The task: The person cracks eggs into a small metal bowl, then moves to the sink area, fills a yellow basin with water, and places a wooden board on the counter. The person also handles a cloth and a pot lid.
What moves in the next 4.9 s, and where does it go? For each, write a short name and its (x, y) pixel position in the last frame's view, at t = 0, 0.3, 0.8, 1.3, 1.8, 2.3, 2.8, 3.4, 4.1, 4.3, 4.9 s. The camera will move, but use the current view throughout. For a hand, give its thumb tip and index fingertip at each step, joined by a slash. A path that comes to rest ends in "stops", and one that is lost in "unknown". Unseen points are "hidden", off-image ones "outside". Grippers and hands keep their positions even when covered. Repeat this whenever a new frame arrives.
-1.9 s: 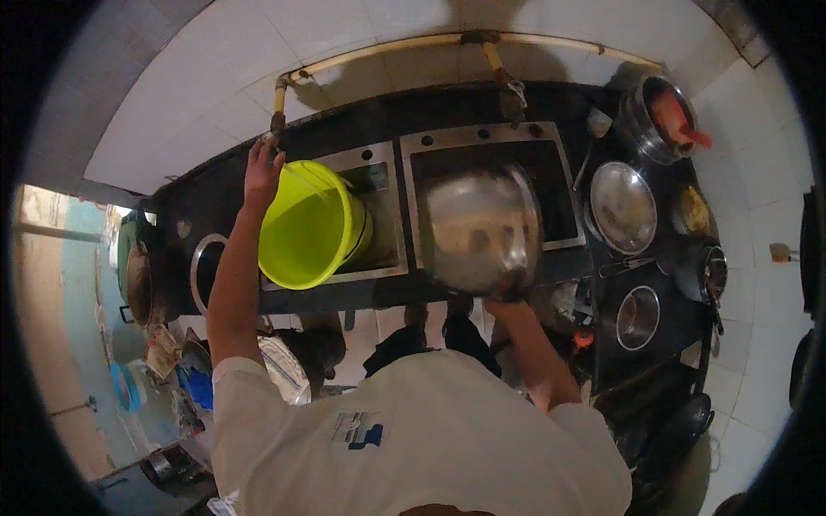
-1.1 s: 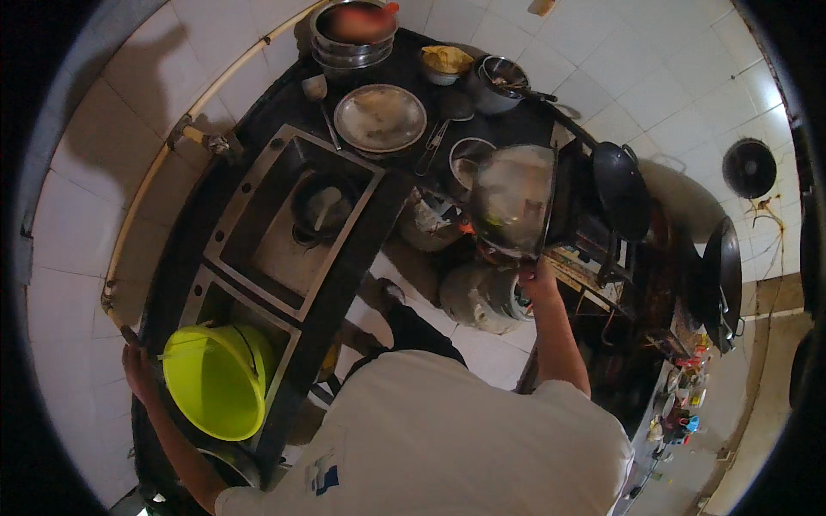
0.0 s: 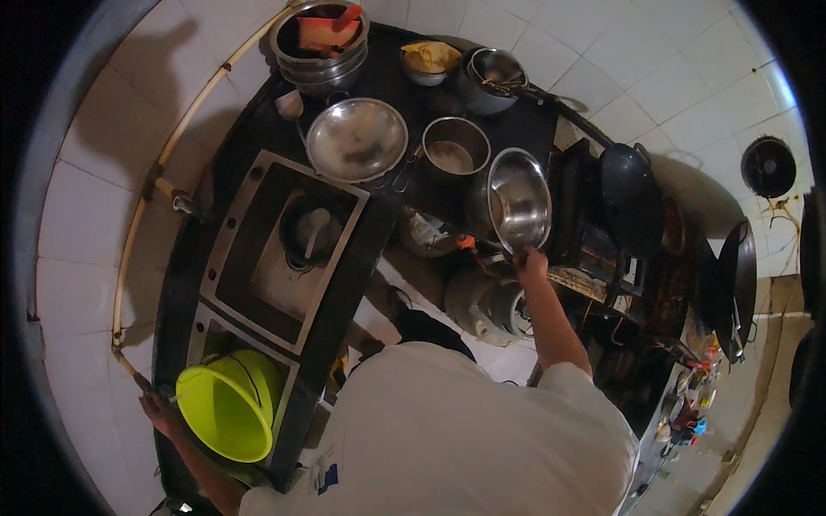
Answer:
shiny steel mixing bowl: (516, 200) (522, 168) (517, 151) stops
large dark rusty wok: hidden hidden hidden hidden hidden hidden hidden hidden (542, 296) (550, 306) (554, 382)
left hand: (153, 394)/(145, 391) (154, 397)/(148, 393) (158, 401)/(150, 396) (159, 392)/(151, 390) (157, 390)/(148, 383) (170, 377)/(149, 371) (385, 435)/(378, 426) (437, 436)/(429, 434) (450, 453)/(443, 451) (449, 475)/(442, 473) (430, 473)/(428, 467)
right hand: (527, 245)/(526, 248) (534, 207)/(532, 209) (535, 187)/(534, 188) (478, 334)/(478, 336) (487, 386)/(486, 386) (499, 405)/(497, 408) (548, 353)/(546, 356) (571, 289)/(566, 291) (563, 293)/(564, 295) (567, 316)/(568, 318) (585, 403)/(582, 403)

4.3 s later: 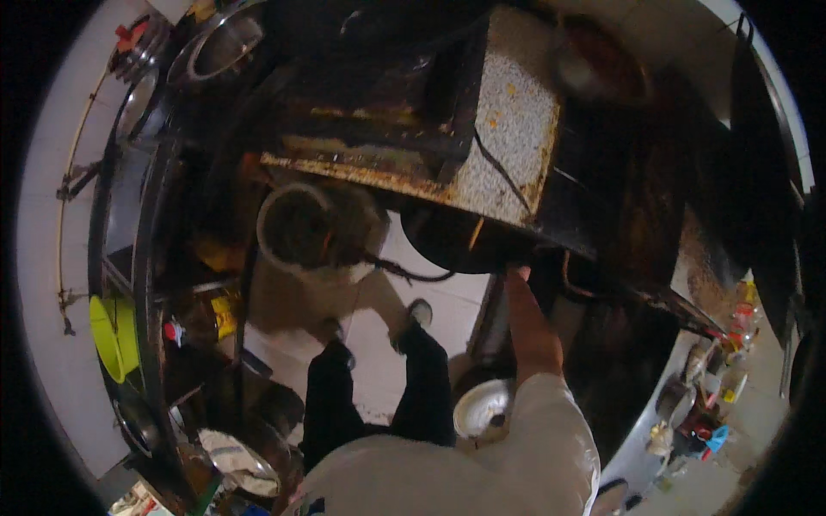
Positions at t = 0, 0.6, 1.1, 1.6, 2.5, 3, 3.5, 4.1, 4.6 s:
large dark rusty wok: (465, 240) (439, 356) (303, 419) (142, 384) (99, 252) (105, 240) (98, 242) stops
left hand: (299, 456)/(298, 451) (280, 447)/(285, 440) (339, 488)/(341, 486) (325, 466)/(331, 462) (245, 437)/(250, 430) (257, 427)/(263, 422) (244, 421)/(251, 416) stops
right hand: (506, 256)/(512, 260) (513, 393)/(512, 393) (431, 434)/(429, 433) (251, 396)/(250, 392) (138, 225)/(140, 225) (149, 203)/(150, 207) (135, 195)/(141, 199) (67, 188)/(71, 174) (65, 178)/(67, 179)

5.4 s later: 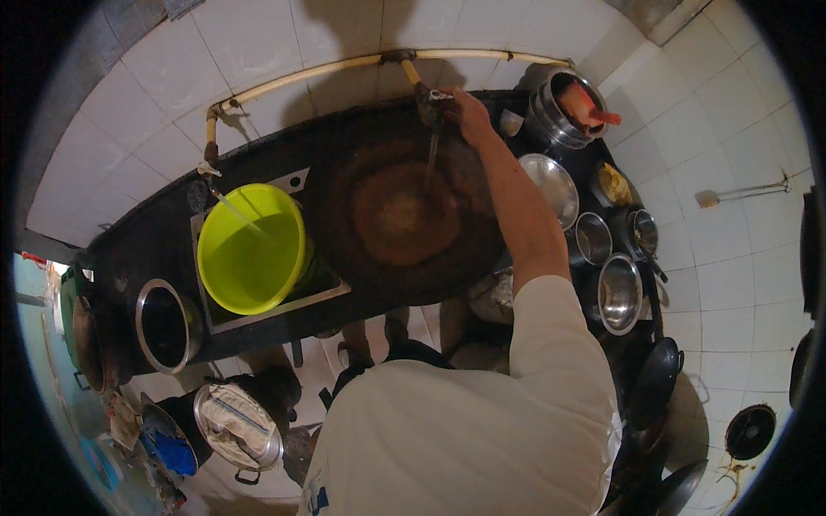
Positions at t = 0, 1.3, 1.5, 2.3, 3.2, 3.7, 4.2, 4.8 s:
plain cream cloth: (225, 440) (225, 440) (225, 440) (225, 440) (252, 433) (244, 436) (224, 459) (234, 455)
left hand: (313, 413)/(315, 411) (329, 423)/(330, 419) (334, 424)/(336, 421) (285, 443)/(288, 443) (239, 451)/(235, 448) (220, 467)/(215, 452) (192, 477)/(191, 476) (228, 487)/(226, 472)
right hand: (458, 89)/(443, 91) (460, 93)/(448, 86) (465, 93)/(460, 86) (429, 187)/(438, 173) (225, 441)/(233, 437) (211, 458)/(213, 456) (201, 484)/(206, 482) (222, 467)/(228, 464)

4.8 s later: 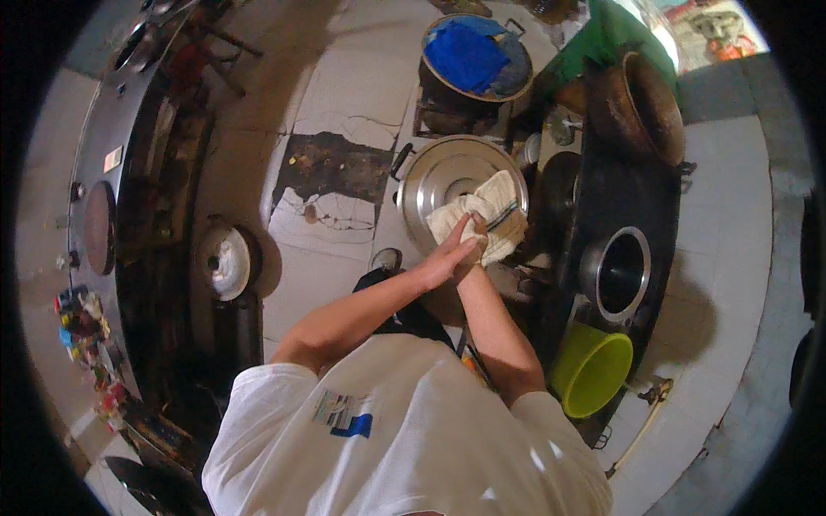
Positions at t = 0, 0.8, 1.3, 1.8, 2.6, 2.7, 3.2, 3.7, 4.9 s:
plain cream cloth: (475, 232) (449, 161) stops
cream towel with a blue stripe: (494, 210) (495, 213) (497, 257) (476, 243) (481, 258) (482, 256) (478, 238) (460, 259) (479, 227)
left hand: (474, 237)/(473, 217) (389, 235)/(392, 234) (476, 227)/(492, 234) (516, 231)/(503, 197) (477, 231)/(487, 237) (477, 232)/(488, 234) (478, 230)/(475, 224) (455, 213)/(454, 222) (438, 174)/(434, 162)
right hand: (473, 203)/(460, 196) (465, 229)/(466, 221) (482, 237)/(469, 225) (506, 240)/(488, 224) (497, 239)/(485, 235) (501, 235)/(495, 228) (474, 243)/(486, 232) (485, 254)/(482, 249) (455, 366)/(450, 366)

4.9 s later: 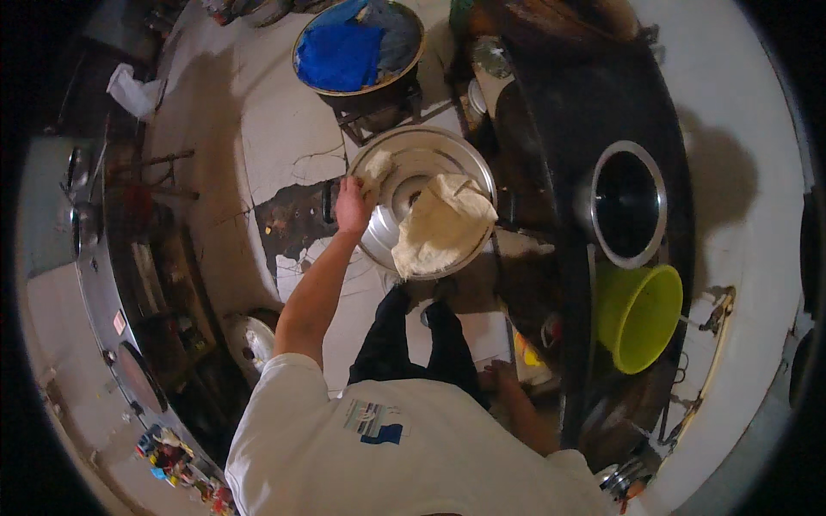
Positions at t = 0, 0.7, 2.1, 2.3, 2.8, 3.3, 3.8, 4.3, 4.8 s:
plain cream cloth: (373, 174) (392, 189) stops
wide-rimmed steel basin with dark contents: (627, 205) (627, 205) (627, 205) (627, 205) (627, 205) (627, 205) (627, 205) (620, 184) (616, 166)
left hand: (373, 193)/(361, 184) (344, 267)/(342, 257) (385, 315)/(386, 307) (382, 322)/(382, 315) (382, 338)/(377, 332) (390, 329)/(389, 326) (565, 230)/(563, 232) (573, 206)/(568, 189) (439, 262)/(437, 251)
right hand: (494, 362)/(490, 363) (485, 361)/(483, 358) (698, 335)/(702, 331) (701, 323)/(705, 314) (706, 327)/(711, 315) (694, 353)/(698, 347) (660, 417)/(659, 412) (620, 457)/(618, 453) (659, 445)/(661, 447)

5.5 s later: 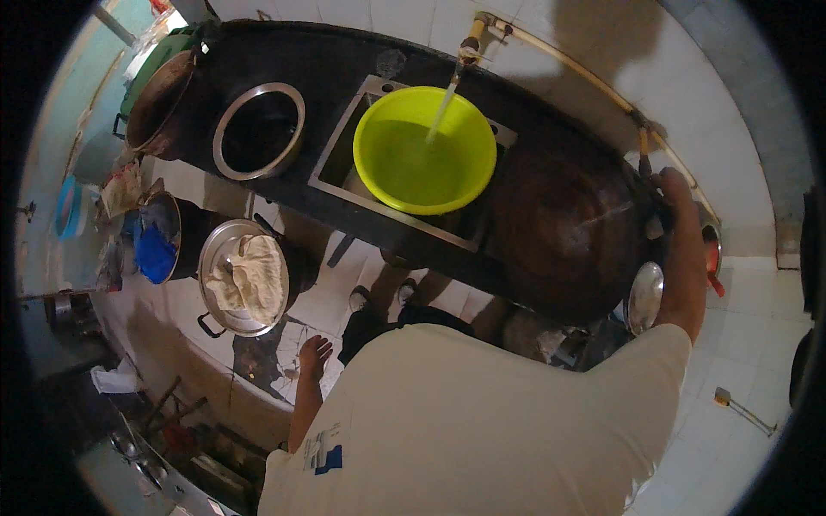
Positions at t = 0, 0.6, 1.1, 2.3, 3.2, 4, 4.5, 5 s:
left hand: (315, 341)/(320, 338) (330, 349)/(332, 345) (330, 350)/(329, 343) (334, 350)/(332, 343) (330, 347)/(330, 341) (329, 345)/(330, 340) (334, 352)/(332, 346) (332, 354)/(330, 344)

